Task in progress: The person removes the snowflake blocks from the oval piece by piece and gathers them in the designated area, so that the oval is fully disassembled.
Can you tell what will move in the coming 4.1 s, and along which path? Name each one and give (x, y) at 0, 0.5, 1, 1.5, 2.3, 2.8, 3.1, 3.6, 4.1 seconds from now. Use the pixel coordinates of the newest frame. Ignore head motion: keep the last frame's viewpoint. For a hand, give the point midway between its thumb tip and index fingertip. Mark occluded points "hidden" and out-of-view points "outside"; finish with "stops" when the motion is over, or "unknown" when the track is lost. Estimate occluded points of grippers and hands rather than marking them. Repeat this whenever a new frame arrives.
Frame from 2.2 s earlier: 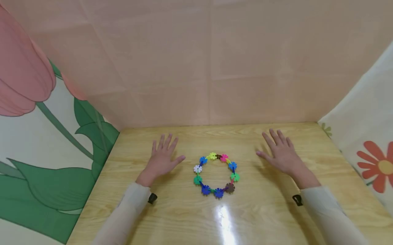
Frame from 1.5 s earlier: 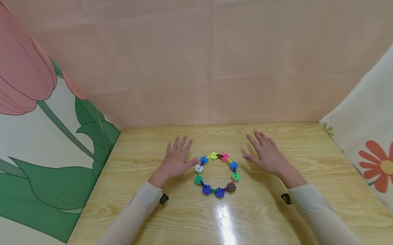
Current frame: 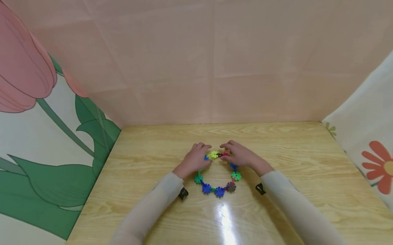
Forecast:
yellow snowflake block: (214, 154) (214, 155) (214, 153) (216, 153) (217, 161) (216, 165) stops
brown snowflake block: (220, 155) hidden hidden hidden (224, 162) (223, 167) stops
pink snowflake block: (225, 155) (225, 154) (226, 152) (229, 154) (231, 162) (231, 166) stops
left hand: (219, 153) (220, 156) (221, 154) (222, 153) (222, 164) (225, 168) stops
right hand: (228, 153) (226, 157) (227, 154) (228, 155) (230, 163) (230, 169) (229, 168) (227, 170) (226, 170)

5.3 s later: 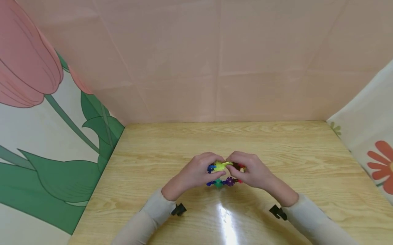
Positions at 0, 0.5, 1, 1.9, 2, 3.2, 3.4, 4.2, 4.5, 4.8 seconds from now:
brown snowflake block: hidden (240, 160) (235, 161) (232, 160) stops
left hand: (232, 169) (227, 169) (223, 164) (223, 165) (224, 165) (229, 174) (228, 169) (224, 161) (226, 159) (229, 161)
right hand: (233, 168) (240, 163) (236, 163) stops

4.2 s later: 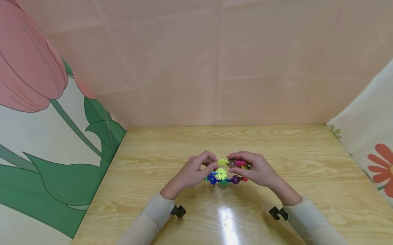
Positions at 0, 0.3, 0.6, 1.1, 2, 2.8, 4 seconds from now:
yellow snowflake block: (223, 162) (222, 162) (222, 162) (222, 162) (218, 159) (204, 154) (184, 152)
left hand: (224, 165) (226, 162) (229, 164) (231, 165) (225, 159) (210, 154) (190, 150)
right hand: (237, 165) (236, 165) (235, 165) (235, 165) (238, 163) (244, 163) (243, 167)

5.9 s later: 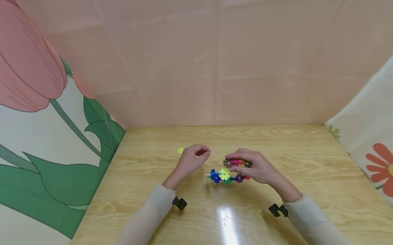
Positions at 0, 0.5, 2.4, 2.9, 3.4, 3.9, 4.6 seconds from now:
brown snowflake block: (228, 163) (224, 162) hidden (200, 157) (187, 159) (178, 159) (171, 155)
pink snowflake block: (237, 162) (232, 162) (232, 164) (234, 157) (233, 155) (231, 155) (230, 158)
left hand: (217, 152) (229, 160) unknown

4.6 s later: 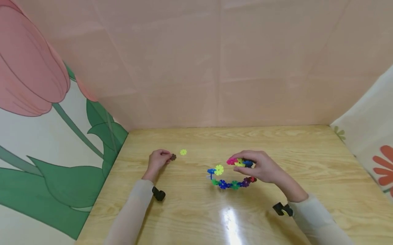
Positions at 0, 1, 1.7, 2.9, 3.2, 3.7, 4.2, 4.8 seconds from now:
pink snowflake block: (232, 161) (227, 164) (227, 165) (206, 154) (201, 152) (190, 154) (181, 157) (175, 160)
left hand: (178, 155) (228, 162) (233, 166) (212, 153) (206, 151) (196, 153) (186, 155) (181, 158)

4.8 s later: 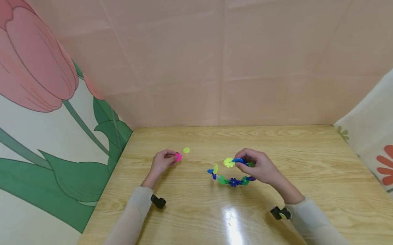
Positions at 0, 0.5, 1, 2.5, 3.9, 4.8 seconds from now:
left hand: (184, 156) (181, 157) (181, 160) (229, 160) (233, 163) (230, 165)

